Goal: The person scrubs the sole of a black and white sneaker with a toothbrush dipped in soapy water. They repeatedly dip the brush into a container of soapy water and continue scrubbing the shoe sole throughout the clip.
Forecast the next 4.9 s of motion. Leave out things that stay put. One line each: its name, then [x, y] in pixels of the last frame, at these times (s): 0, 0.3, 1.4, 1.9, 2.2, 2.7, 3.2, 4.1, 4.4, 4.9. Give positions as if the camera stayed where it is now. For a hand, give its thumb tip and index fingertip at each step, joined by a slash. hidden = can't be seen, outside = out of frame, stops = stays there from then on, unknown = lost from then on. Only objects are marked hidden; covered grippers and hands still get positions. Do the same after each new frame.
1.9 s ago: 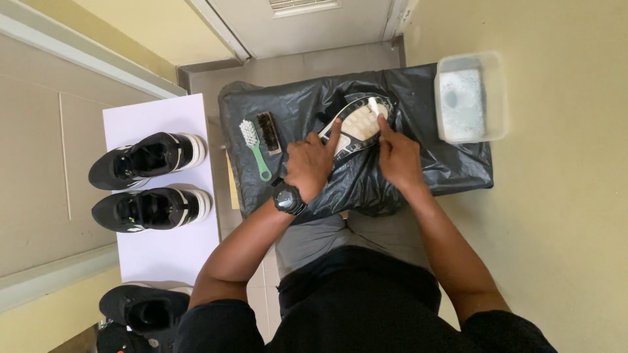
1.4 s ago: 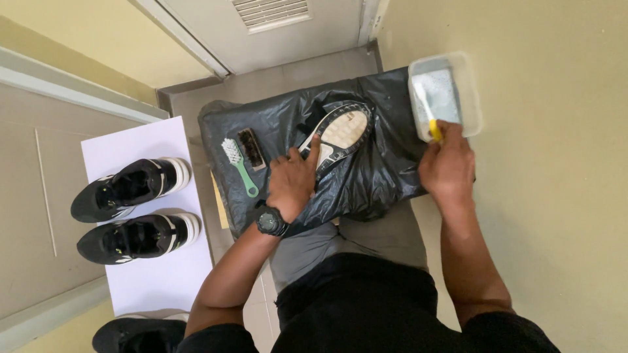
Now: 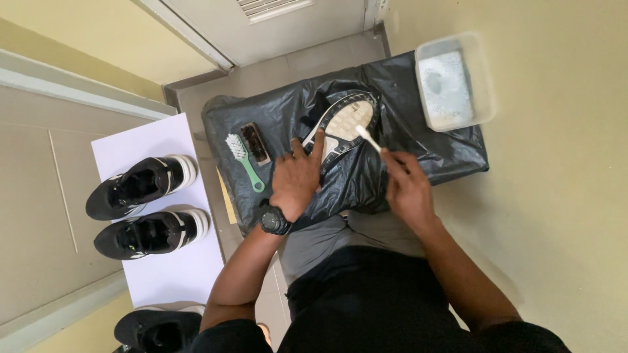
white and yellow toothbrush: [376, 146] [348, 147] [347, 138] [382, 114] [364, 121] [374, 115] [387, 135] [386, 121] [383, 136] [385, 135]
left hand: [316, 191]/[318, 130] [315, 190]/[318, 132] [309, 158]/[333, 129] [308, 164]/[332, 130] [309, 162]/[334, 129] [313, 186]/[331, 131] [313, 185]/[331, 130] [314, 179]/[333, 133] [316, 191]/[332, 134] [314, 187]/[333, 136]
right hand: [394, 170]/[382, 153] [365, 163]/[352, 149] [370, 153]/[352, 141] [395, 136]/[385, 116] [380, 142]/[367, 126] [389, 138]/[378, 120] [400, 159]/[389, 142] [400, 144]/[390, 125] [396, 163]/[387, 143] [397, 162]/[389, 142]

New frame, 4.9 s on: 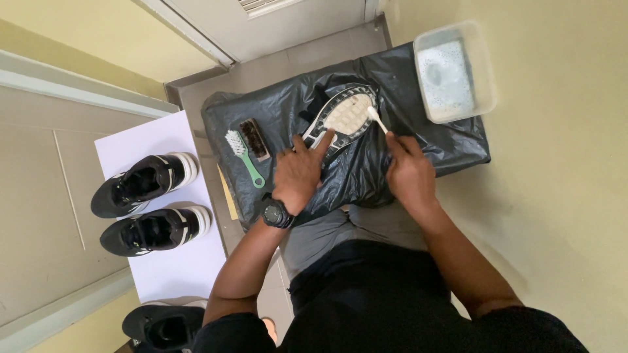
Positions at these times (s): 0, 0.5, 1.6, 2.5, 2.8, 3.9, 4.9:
white and yellow toothbrush: [384, 128] [371, 111] [359, 117] [369, 146] [376, 135] [348, 125] [349, 117]
black and white sneaker with cream sole: [335, 126] [333, 127] [330, 130] [327, 130] [325, 128] [322, 137] [316, 139]
left hand: [313, 182]/[331, 130] [311, 163]/[328, 131] [309, 161]/[317, 127] [324, 140]/[302, 134] [324, 142]/[305, 136] [320, 136]/[305, 131] [306, 147]/[307, 135]
right hand: [397, 155]/[388, 136] [385, 130]/[374, 116] [375, 137]/[366, 123] [390, 168]/[374, 152] [396, 158]/[383, 142] [365, 141]/[352, 125] [362, 137]/[353, 124]

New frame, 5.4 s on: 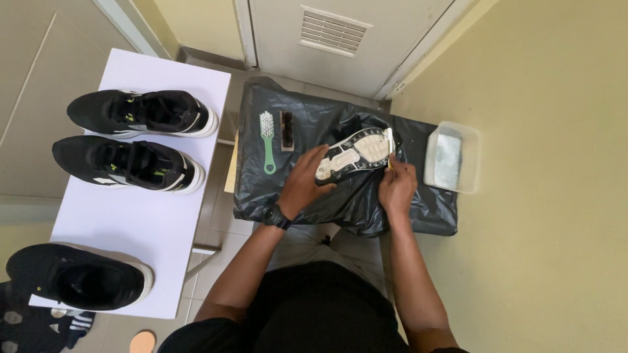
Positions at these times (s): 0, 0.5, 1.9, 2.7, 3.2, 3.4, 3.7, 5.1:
white and yellow toothbrush: [391, 150] [361, 165] [400, 158] [376, 176] [342, 175] [346, 174] [350, 164] [330, 184]
left hand: [333, 186]/[328, 145] [336, 185]/[320, 145] [337, 187]/[322, 147] [338, 185]/[316, 143] [338, 188]/[310, 141] [339, 189]/[312, 139] [337, 189]/[317, 145] [331, 187]/[319, 145]
right hand: [390, 171]/[392, 156] [369, 183]/[364, 169] [399, 175]/[400, 160] [379, 198]/[379, 181] [350, 193]/[347, 178] [352, 192]/[351, 178] [357, 185]/[354, 169] [352, 195]/[336, 188]

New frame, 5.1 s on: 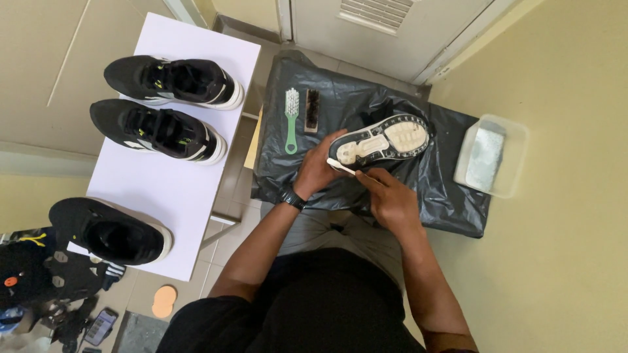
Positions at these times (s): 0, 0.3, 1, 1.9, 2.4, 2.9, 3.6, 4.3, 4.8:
white and yellow toothbrush: [351, 172] [363, 150] [396, 175] [396, 170] [416, 173] [411, 172] [439, 153] [432, 144] [415, 142]
black and white sneaker with cream sole: [379, 142] [379, 142] [383, 142] [389, 143] stops
left hand: [352, 175]/[344, 129] [353, 177]/[344, 130] [358, 174]/[348, 129] [364, 175]/[351, 130] [381, 176]/[400, 124] [401, 132]/[414, 117] [381, 124]/[415, 108] [383, 123]/[405, 106] [382, 122]/[393, 108]
right hand: [372, 186]/[357, 177] [374, 172]/[364, 158] [401, 194]/[398, 181] [399, 189]/[398, 176] [415, 192]/[418, 180] [411, 193]/[411, 179] [437, 174]/[438, 159] [430, 166]/[432, 152] [419, 163]/[415, 148]

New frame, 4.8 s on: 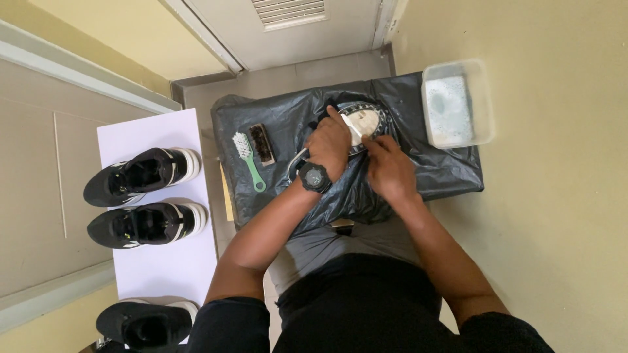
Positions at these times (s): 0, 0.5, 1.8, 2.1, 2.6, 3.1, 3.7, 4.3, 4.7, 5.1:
white and yellow toothbrush: [360, 135] [386, 126] [393, 139] [379, 156] [391, 148] [363, 153] [380, 124] [365, 134] [389, 128] [373, 127]
left hand: [328, 125]/[330, 109] [330, 127]/[329, 114] [333, 128]/[357, 111] [333, 132]/[355, 114] [341, 147]/[345, 110] [343, 159]/[327, 119] [346, 164]/[325, 120] [345, 164]/[328, 114] [349, 166]/[352, 114] [347, 166]/[350, 117]
right hand: [373, 153]/[364, 140] [397, 146]/[391, 132] [404, 158]/[396, 143] [394, 176]/[382, 160] [404, 168]/[394, 153] [385, 169]/[369, 157] [387, 146]/[381, 129] [379, 156]/[368, 138] [397, 148]/[392, 133] [388, 151]/[377, 131]

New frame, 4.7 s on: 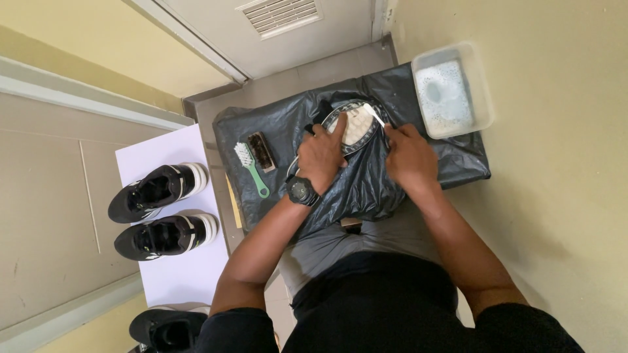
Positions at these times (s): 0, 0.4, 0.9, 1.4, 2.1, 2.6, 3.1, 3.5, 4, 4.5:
white and yellow toothbrush: [382, 124] [363, 125] [384, 124] [384, 142] [384, 136] [354, 141] [371, 117] [362, 120] [359, 124] [385, 123]
left hand: [346, 166]/[342, 115] [344, 166]/[340, 118] [344, 166]/[342, 116] [345, 168]/[346, 112] [347, 167]/[319, 118] [345, 166]/[316, 121] [345, 167]/[317, 122] [344, 165]/[315, 119] [333, 149]/[316, 120] [340, 134]/[355, 108]
right hand: [391, 143]/[386, 128] [380, 148]/[368, 129] [393, 155]/[389, 130] [398, 164]/[387, 146] [399, 159]/[389, 141] [368, 159]/[356, 145] [383, 139]/[375, 121] [373, 140]/[367, 122] [370, 140]/[362, 127] [392, 143]/[388, 130]

